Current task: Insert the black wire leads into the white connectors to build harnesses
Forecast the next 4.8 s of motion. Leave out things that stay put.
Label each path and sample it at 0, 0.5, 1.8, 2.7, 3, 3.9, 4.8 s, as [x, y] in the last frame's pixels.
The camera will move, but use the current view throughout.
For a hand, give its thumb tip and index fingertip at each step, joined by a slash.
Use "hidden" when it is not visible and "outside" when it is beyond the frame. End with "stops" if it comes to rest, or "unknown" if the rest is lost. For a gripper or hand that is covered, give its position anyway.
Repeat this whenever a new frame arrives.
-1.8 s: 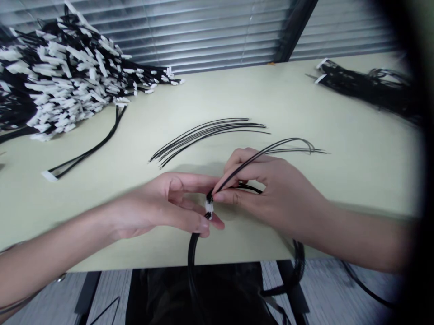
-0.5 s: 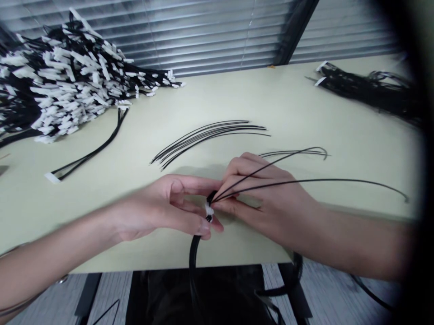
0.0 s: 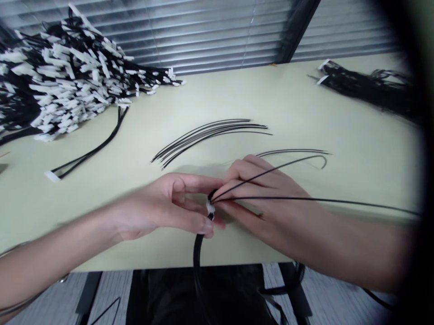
black wire lead: [275, 169] hidden [278, 147] [258, 147] [251, 145] [250, 143] [253, 150]
black wire lead: [319, 200] hidden [330, 196] [328, 204] [324, 218] [304, 237] [265, 220]

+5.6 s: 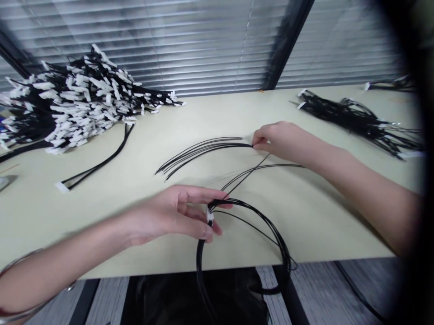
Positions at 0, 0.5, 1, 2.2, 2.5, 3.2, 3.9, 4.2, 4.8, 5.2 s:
black wire lead: [250, 173] [249, 175] [241, 180] [247, 159] [247, 160] [249, 165] [248, 172] [247, 172] hidden hidden
black wire lead: [207, 151] [221, 138] [268, 95] [249, 168] [247, 170] [244, 151] [256, 177] [254, 177] [245, 189] [241, 192]
black wire lead: hidden hidden hidden hidden hidden hidden [210, 156] [208, 148] [246, 168] [242, 172]

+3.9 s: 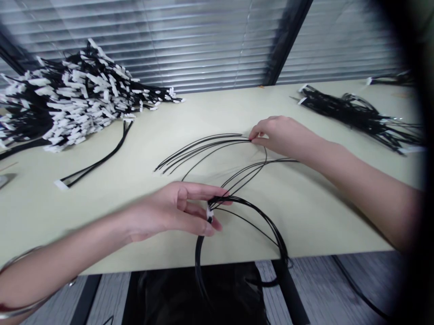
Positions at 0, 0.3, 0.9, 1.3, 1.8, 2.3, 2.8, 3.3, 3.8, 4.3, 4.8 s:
black wire lead: [256, 172] [254, 173] [245, 185] [240, 188] [249, 183] [258, 177] [257, 178] [258, 178] [260, 177] [259, 179] hidden
black wire lead: [210, 153] [208, 145] [246, 164] [241, 168] [253, 154] [253, 159] [253, 158] [255, 157] [262, 157] [257, 168] hidden
pair of black wire leads: hidden hidden hidden hidden hidden hidden [207, 141] [207, 141] [219, 106] [345, 188] [302, 167]
right hand: [256, 139]/[252, 141] [255, 136]/[251, 141] [216, 202]/[217, 203] [217, 202]/[216, 204] [218, 203]/[217, 212] [261, 138]/[257, 141] [266, 134]/[261, 137] [258, 139]/[246, 139] [269, 112]/[267, 112] [339, 83]/[298, 124] [215, 204]/[215, 208]

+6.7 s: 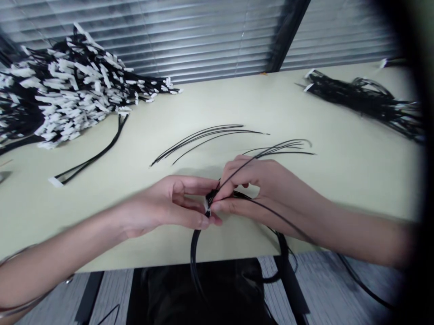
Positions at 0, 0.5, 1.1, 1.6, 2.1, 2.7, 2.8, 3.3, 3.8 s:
pair of black wire leads: [261, 153] [249, 158] [252, 153] [249, 154] [289, 169] [294, 180] [298, 183] [313, 195] [285, 180]
right hand: [216, 204]/[216, 210] [209, 206]/[218, 212] [213, 206]/[216, 204] [223, 202]/[218, 208] [233, 206]/[229, 218] [241, 215]/[232, 225] [240, 217]/[240, 230] [223, 209]/[227, 219] [227, 210]/[224, 221]

